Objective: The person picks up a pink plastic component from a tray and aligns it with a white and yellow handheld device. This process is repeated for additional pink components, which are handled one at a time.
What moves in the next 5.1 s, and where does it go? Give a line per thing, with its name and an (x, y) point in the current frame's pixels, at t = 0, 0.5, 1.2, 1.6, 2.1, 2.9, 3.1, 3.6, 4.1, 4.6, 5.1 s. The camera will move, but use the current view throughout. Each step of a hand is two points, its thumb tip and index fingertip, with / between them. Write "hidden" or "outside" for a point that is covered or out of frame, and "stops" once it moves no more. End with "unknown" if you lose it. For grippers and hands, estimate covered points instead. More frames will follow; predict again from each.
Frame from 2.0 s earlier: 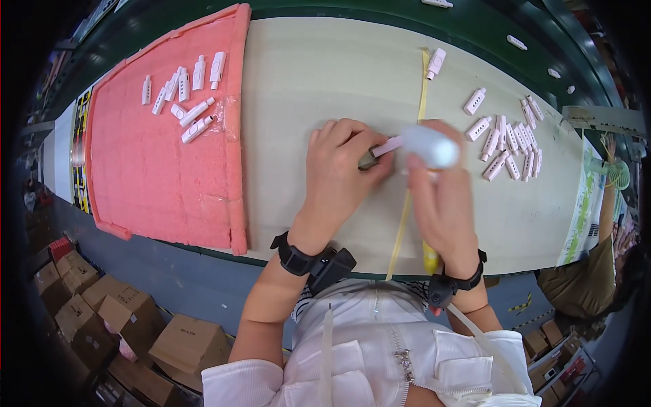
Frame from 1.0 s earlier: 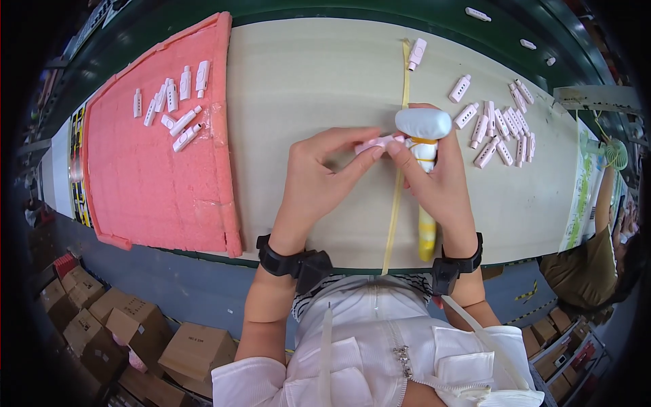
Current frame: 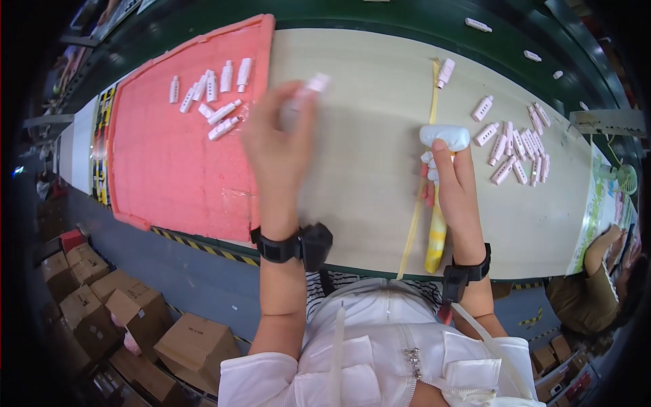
white padded mallet with yellow handle: (440, 183) (434, 183) (440, 185) (443, 177) (449, 178) (452, 183) (449, 178) (453, 180) (437, 180) (446, 182) (437, 190)
pink plastic component: (310, 91) (231, 77) stops
pink plastic component: hidden outside (394, 119) (401, 143) (407, 149) (396, 143) (399, 142) (284, 82) (246, 93) stops
pink plastic component: (478, 24) (478, 24) (478, 24) (478, 24) (478, 24) (478, 24) (478, 24) (478, 24) outside (402, 131) (402, 159)
left hand: (327, 103)/(314, 89) outside (387, 128)/(381, 113) (394, 153)/(393, 141) (407, 159)/(410, 141) (390, 149)/(391, 121) (394, 151)/(393, 122) (286, 91)/(278, 79) outside (401, 140)/(402, 118) (399, 167)/(405, 136)
right hand: (439, 140)/(428, 140) (426, 140)/(420, 137) (429, 148)/(427, 143) (420, 146)/(427, 129) (434, 138)/(442, 120) (441, 147)/(447, 127) (424, 150)/(428, 127) (453, 135)/(443, 133) (431, 136)/(428, 131) (440, 142)/(436, 128) (421, 162)/(426, 140)

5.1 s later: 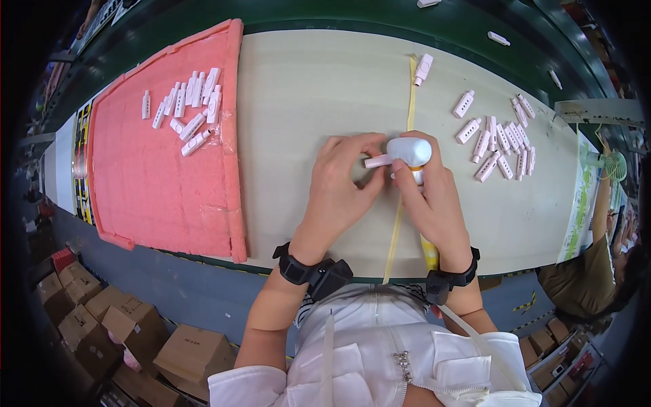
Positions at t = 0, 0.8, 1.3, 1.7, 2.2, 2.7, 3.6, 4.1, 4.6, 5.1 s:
white padded mallet with yellow handle: (418, 191) (430, 185) (429, 185) (430, 186) (425, 185) (430, 184) (432, 180) (428, 182) (416, 185) (411, 188)
pink plastic component: (379, 161) (388, 159) (393, 159) (381, 152) (387, 149) (384, 160) hidden hidden hidden hidden
pink plastic component: (428, 2) (428, 2) (428, 2) (428, 2) (428, 2) (428, 2) (428, 2) (428, 2) outside (363, 21)
pink plastic component: (498, 39) (498, 39) (498, 39) (498, 39) (498, 39) (498, 39) (498, 39) (498, 39) (498, 39) outside
left hand: (377, 170)/(381, 137) (387, 168)/(384, 140) (389, 168)/(387, 145) (372, 160)/(368, 126) (374, 162)/(368, 128) (382, 164)/(384, 149) unknown
right hand: (399, 164)/(404, 139) (408, 151)/(423, 126) (403, 154)/(423, 123) (413, 154)/(422, 128) (404, 150)/(407, 137) (400, 157)/(422, 125) (403, 150)/(424, 119) (401, 154)/(420, 124) (389, 159)/(407, 129) (383, 164)/(401, 133)

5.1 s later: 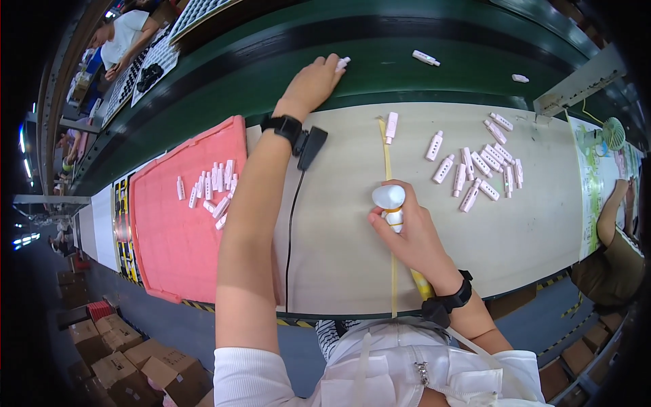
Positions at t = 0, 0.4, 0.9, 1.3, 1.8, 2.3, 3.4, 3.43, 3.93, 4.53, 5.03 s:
white padded mallet with yellow handle: (400, 233) (402, 232) (399, 234) (405, 228) (408, 225) (413, 227) (409, 229) (410, 228) (412, 232) (417, 225) (416, 225)
pink foam tray: (196, 219) (196, 219) (196, 219) (196, 219) (211, 226) (214, 233) (202, 210) stops
pink plastic component: (332, 97) (406, 142) stops
pink plastic component: (342, 64) (366, 78) (389, 94) stops
pink plastic component: (426, 58) (426, 58) (382, 64) (370, 123) (370, 123) (370, 123) (369, 174) (373, 180) (387, 204) (378, 208) (386, 203)
left hand: (346, 74)/(336, 65) (393, 104)/(391, 88) (380, 73)/(374, 64) (233, 219)/(216, 202) (185, 306)/(171, 286) (253, 309)/(230, 295) (356, 185)/(357, 176) (364, 196)/(363, 186) (377, 219)/(377, 209) (375, 220)/(373, 202) (376, 217)/(380, 203)
right hand: (372, 218)/(384, 189) (374, 218)/(385, 188) (375, 217)/(384, 188) (381, 214)/(388, 191) (379, 207)/(387, 188) (380, 207)/(388, 189) (391, 203)/(390, 190) (392, 202)/(391, 188) (393, 215)/(401, 191) (392, 200)/(406, 173) (386, 207)/(408, 172)

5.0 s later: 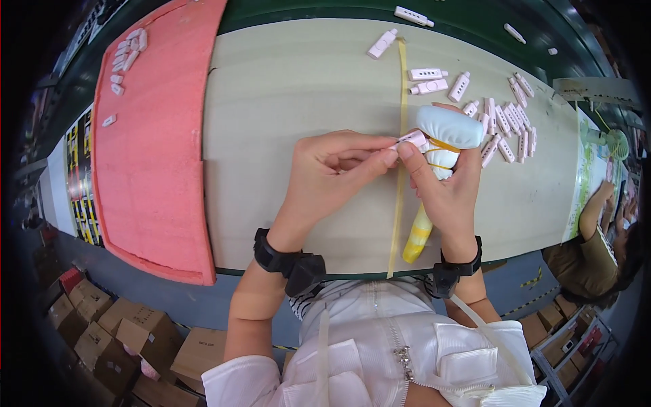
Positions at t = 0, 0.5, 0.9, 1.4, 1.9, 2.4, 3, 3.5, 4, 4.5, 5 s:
white padded mallet with yellow handle: (437, 175) (431, 174) (432, 174) (414, 188) (419, 180) (428, 179) (421, 181) (418, 182) (420, 185) (428, 175) (427, 180)
pink plastic component: (409, 141) (153, 90) stops
pink plastic component: (382, 43) (382, 43) (384, 42) (370, 150) (370, 149) (375, 155) (149, 92) (131, 124) stops
pink plastic component: (466, 8) (466, 8) (466, 8) (466, 8) (466, 8) (466, 8) (466, 8) outside (373, 146) (382, 148) (383, 154)
left hand: (387, 158)/(394, 140) (159, 89)/(147, 95) (397, 71)/(393, 46) (367, 157)/(365, 143) (366, 160)/(365, 142) (374, 159)/(373, 143) (163, 73)/(157, 66) outside (367, 156)/(365, 142) (382, 161)/(378, 147) (381, 164)/(386, 144)
right hand: (403, 146)/(433, 108) (401, 144)/(424, 110) (403, 141)/(424, 108) (395, 161)/(396, 131) (398, 148)/(400, 127) (397, 150)/(416, 113) (383, 158)/(408, 115) (385, 156)/(405, 118) (403, 155)/(403, 128) (405, 141)/(418, 113) (394, 146)/(417, 109)

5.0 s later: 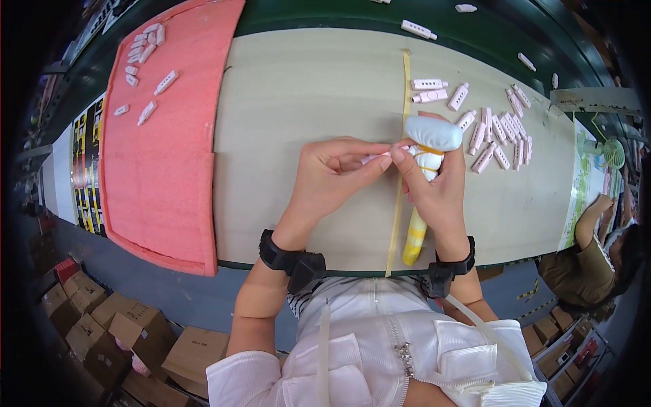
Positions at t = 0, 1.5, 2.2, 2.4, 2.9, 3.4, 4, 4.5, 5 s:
pink plastic component: (384, 156) (170, 84) stops
pink plastic component: (381, 1) (374, 147) (388, 153) (388, 153) (368, 141) (371, 133) (176, 84) stops
pink plastic component: (466, 8) (466, 8) (466, 8) (466, 8) (466, 8) (466, 8) (466, 8) (365, 32) (371, 143)
left hand: (382, 164)/(388, 146) (371, 157)/(376, 122) (385, 158)/(388, 142) (386, 158)/(391, 145) (367, 151)/(371, 117) (362, 139)/(362, 126) outside (354, 52)/(350, 34) (366, 156)/(365, 142)
right hand: (395, 148)/(418, 114) (407, 152)/(412, 125) (400, 150)/(414, 120) (400, 148)/(416, 117) (418, 150)/(422, 121) (421, 132)/(411, 129) (402, 139)/(401, 128) (404, 146)/(404, 133) (404, 151)/(409, 125)

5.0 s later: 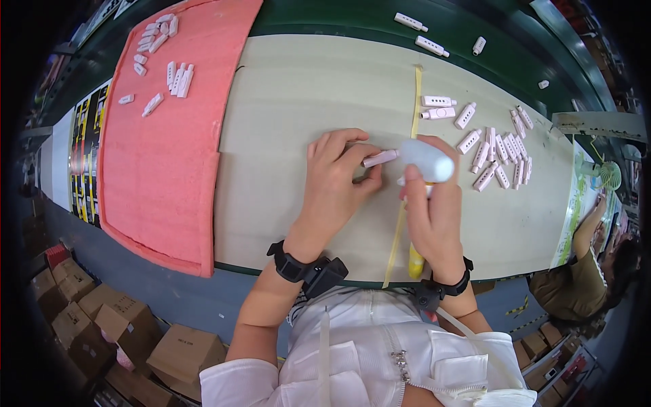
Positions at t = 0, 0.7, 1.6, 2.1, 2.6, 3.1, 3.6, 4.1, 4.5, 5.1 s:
pink plastic component: (380, 158) (390, 164) (192, 88) stops
pink plastic component: (411, 21) (411, 21) (411, 21) (371, 79) (387, 156) (392, 161) (395, 164) (210, 97) (164, 109) (164, 109)
pink plastic component: (479, 45) (479, 45) (479, 45) (479, 45) (479, 45) (479, 45) (479, 45) (479, 45) (337, 2) (382, 160)
left hand: (371, 169)/(372, 155) (386, 166)/(393, 148) (274, 21)/(280, 3) (366, 91)/(371, 74) (375, 166)/(383, 127) (391, 174)/(389, 139) (392, 173)/(393, 148) (216, 104)/(205, 92) (310, 7)/outside (382, 172)/(385, 152)
right hand: (411, 167)/(417, 141) (407, 161)/(424, 130) (395, 166)/(412, 137) (416, 161)/(425, 138) (409, 166)/(415, 140) (413, 158)/(423, 133) (409, 158)/(423, 134) (408, 158)/(415, 141) (406, 158)/(414, 139) (409, 167)/(413, 144)

